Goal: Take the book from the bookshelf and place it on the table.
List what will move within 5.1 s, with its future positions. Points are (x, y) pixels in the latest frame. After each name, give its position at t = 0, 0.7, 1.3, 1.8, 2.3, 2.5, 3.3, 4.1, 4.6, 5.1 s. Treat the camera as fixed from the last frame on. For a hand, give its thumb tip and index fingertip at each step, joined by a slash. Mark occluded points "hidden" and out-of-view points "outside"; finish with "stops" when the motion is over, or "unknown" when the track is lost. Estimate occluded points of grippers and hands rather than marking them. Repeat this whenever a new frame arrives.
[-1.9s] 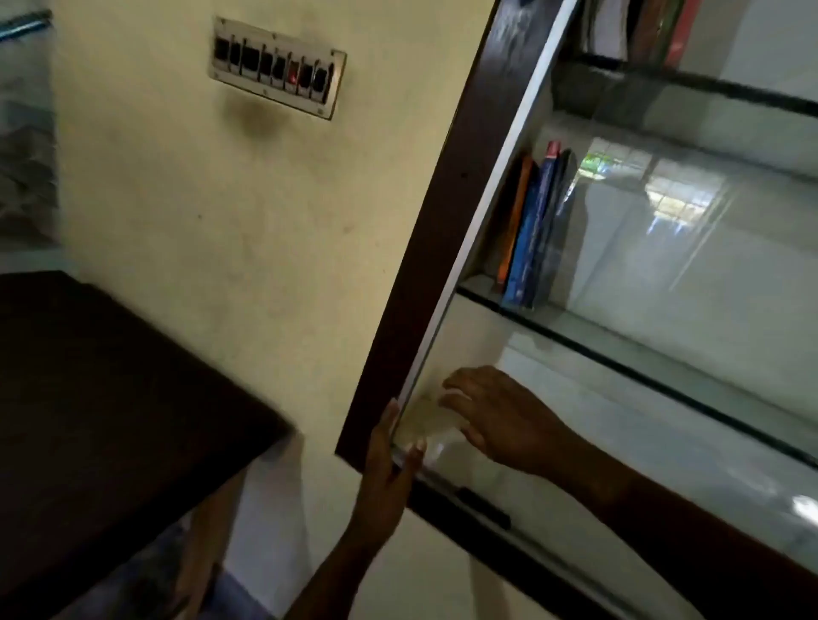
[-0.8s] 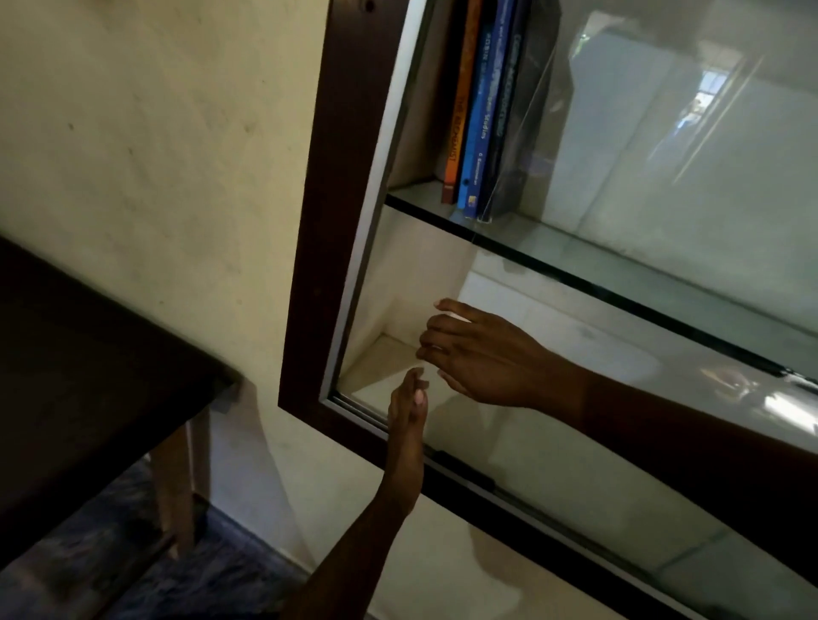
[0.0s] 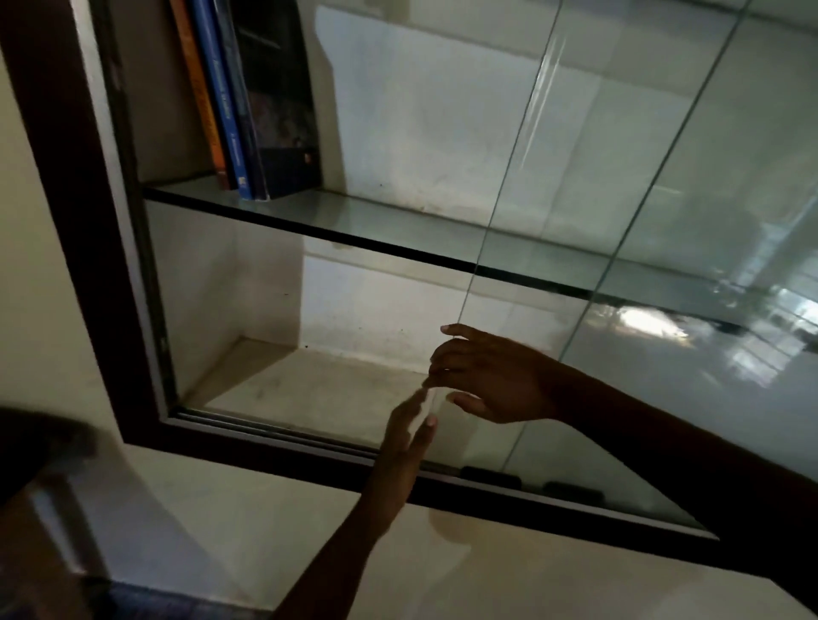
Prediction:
sliding glass cabinet door: (639, 281) (561, 10) stops
black paperback book: (275, 96) (269, 93) (369, 127) (405, 110) (343, 265) (179, 391) hidden outside outside outside
dark blue Business Studies book: (224, 92) (224, 92) (233, 64) (311, 70) (72, 261) outside hidden outside outside outside
left hand: (434, 405)/(421, 378) (161, 127)/(140, 67) (256, 83)/(211, 32) (287, 76)/(257, 13) outside outside unknown
right hand: (443, 389)/(427, 378) (177, 65)/(262, 66) (352, 136)/(385, 130) (408, 102)/(430, 73) (356, 263)/(348, 228) (190, 394)/(183, 341) unknown

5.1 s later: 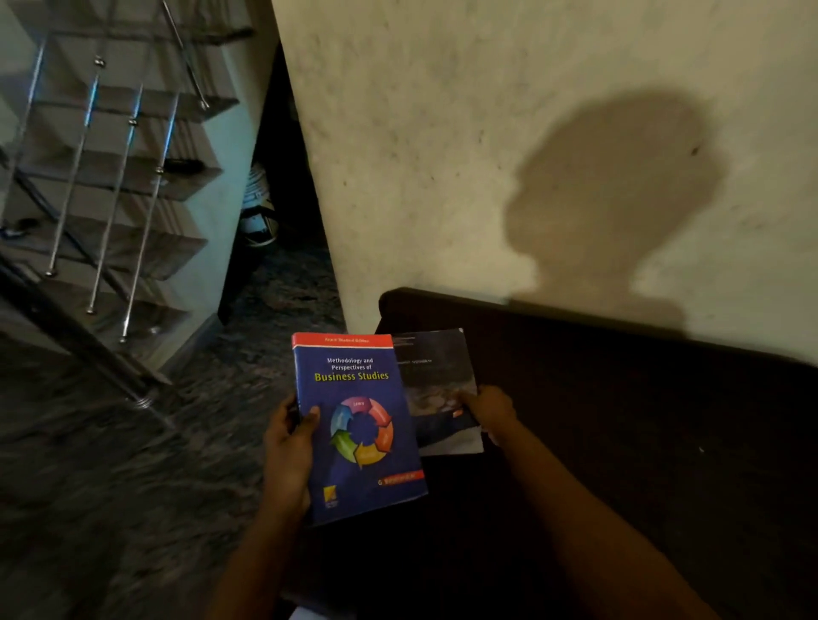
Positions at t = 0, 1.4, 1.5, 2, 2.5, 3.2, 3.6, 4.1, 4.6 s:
dark blue Business Studies book: (358, 424) (409, 354) stops
left hand: (318, 409)/(315, 394) (397, 411)/(394, 390) (435, 442)/(435, 419) outside outside outside outside outside outside
right hand: (456, 391)/(467, 401) (492, 428)/(490, 418) (553, 480)/(548, 466) outside outside outside outside outside unknown

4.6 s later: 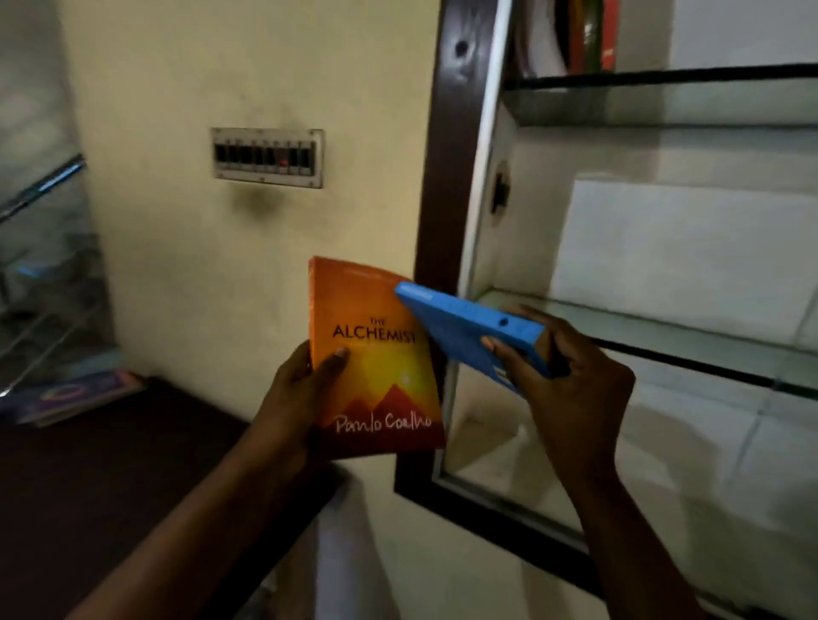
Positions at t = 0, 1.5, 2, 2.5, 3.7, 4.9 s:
orange book The Alchemist: (373, 360) outside outside (49, 388) hidden hidden
light blue Robin Sharma book: (470, 332) (41, 363) (19, 367) (15, 362) hidden hidden
dark green Business book with red spine: (611, 33) hidden hidden hidden hidden outside
left hand: (345, 345)/(353, 335) outside outside outside (231, 617)/(260, 599) (579, 3)/outside
right hand: (489, 339)/(505, 313) outside outside (45, 393)/(63, 401) outside outside

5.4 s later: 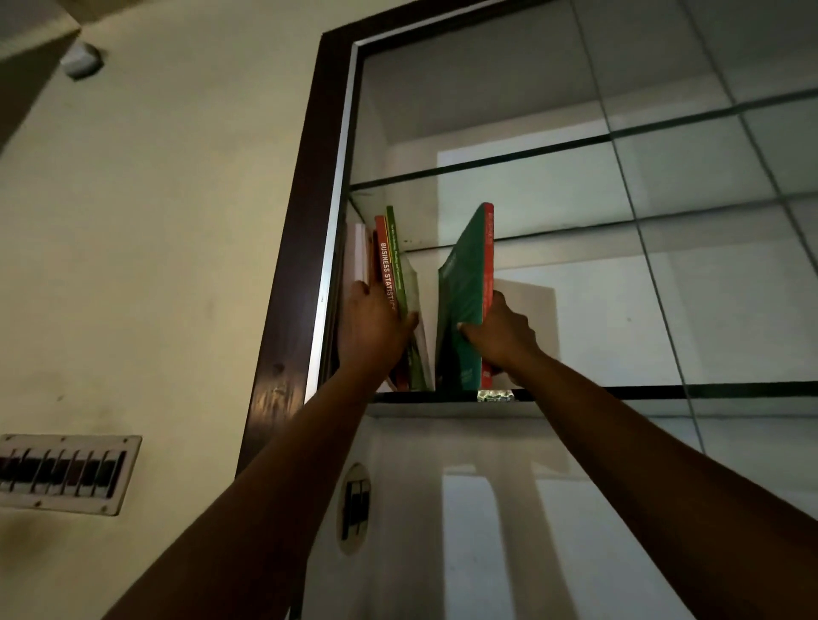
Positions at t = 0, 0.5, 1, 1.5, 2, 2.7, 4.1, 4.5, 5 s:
dark green Business book with red spine: (469, 300) (469, 289) (483, 249) (275, 271) hidden hidden outside outside outside
light green Drafting and Pleading book: (404, 294) (421, 284) (388, 272) (143, 319) hidden hidden hidden outside outside
left hand: (417, 312)/(387, 285) (421, 301)/(408, 275) (364, 247)/(344, 216) outside unknown
right hand: (457, 320)/(480, 292) (482, 308)/(495, 281) (508, 250)/(512, 189) (266, 401)/(305, 267) unknown

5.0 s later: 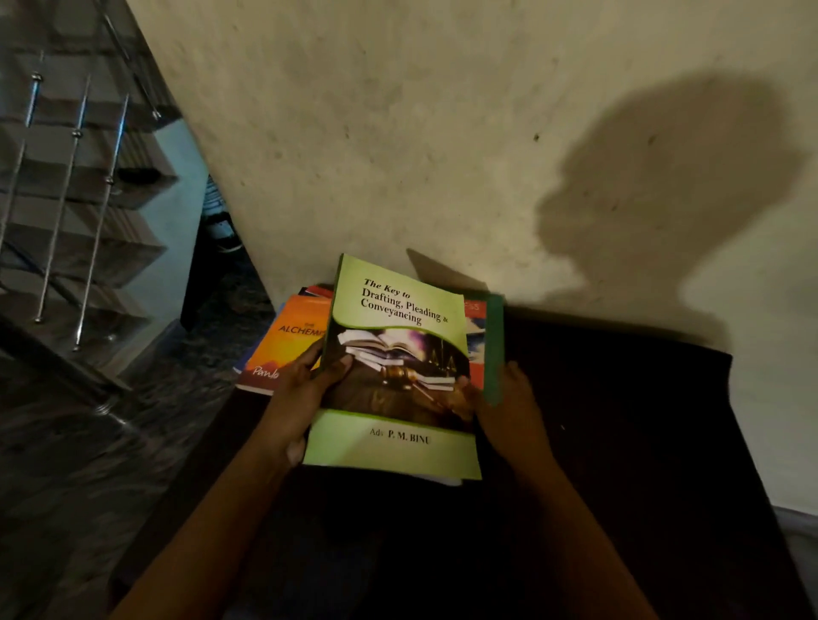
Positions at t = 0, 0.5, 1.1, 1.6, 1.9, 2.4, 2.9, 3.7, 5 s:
dark green Business book with red spine: (486, 345) (445, 392) hidden hidden hidden hidden hidden hidden hidden
light green Drafting and Pleading book: (396, 373) (441, 322) (444, 342) (442, 308) stops
left hand: (351, 359)/(355, 335) (417, 314)/(405, 308) (402, 411)/(396, 385) outside outside outside unknown
right hand: (459, 381)/(478, 367) (484, 330)/(480, 331) (513, 405)/(523, 392) outside outside outside unknown

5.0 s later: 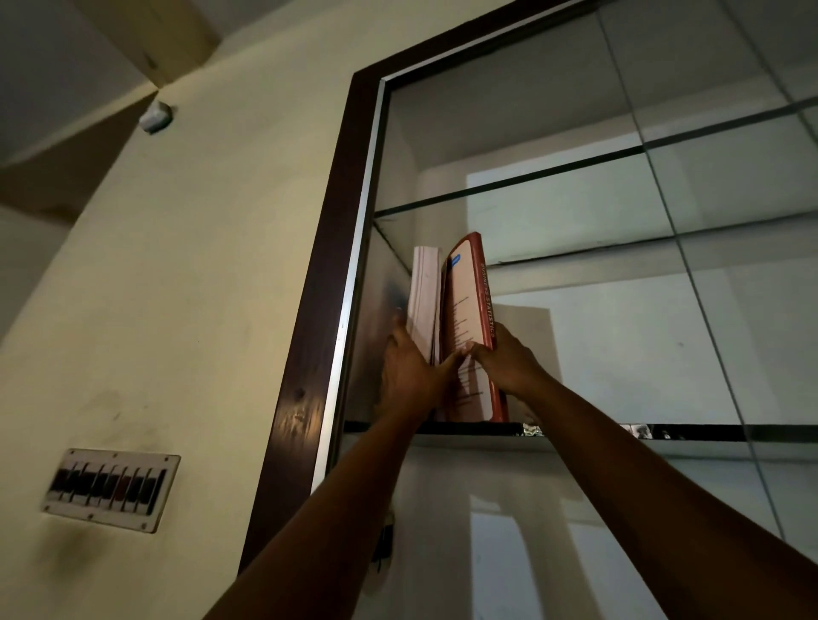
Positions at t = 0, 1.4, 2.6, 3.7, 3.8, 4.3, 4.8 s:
red and yellow Business Statistics book: (470, 330) (246, 255) hidden outside outside outside outside
thick orange book: (427, 320) hidden hidden outside outside outside outside
left hand: (471, 350)/(402, 308) outside unknown
right hand: (468, 339)/(478, 317) (232, 306)/(308, 202) unknown

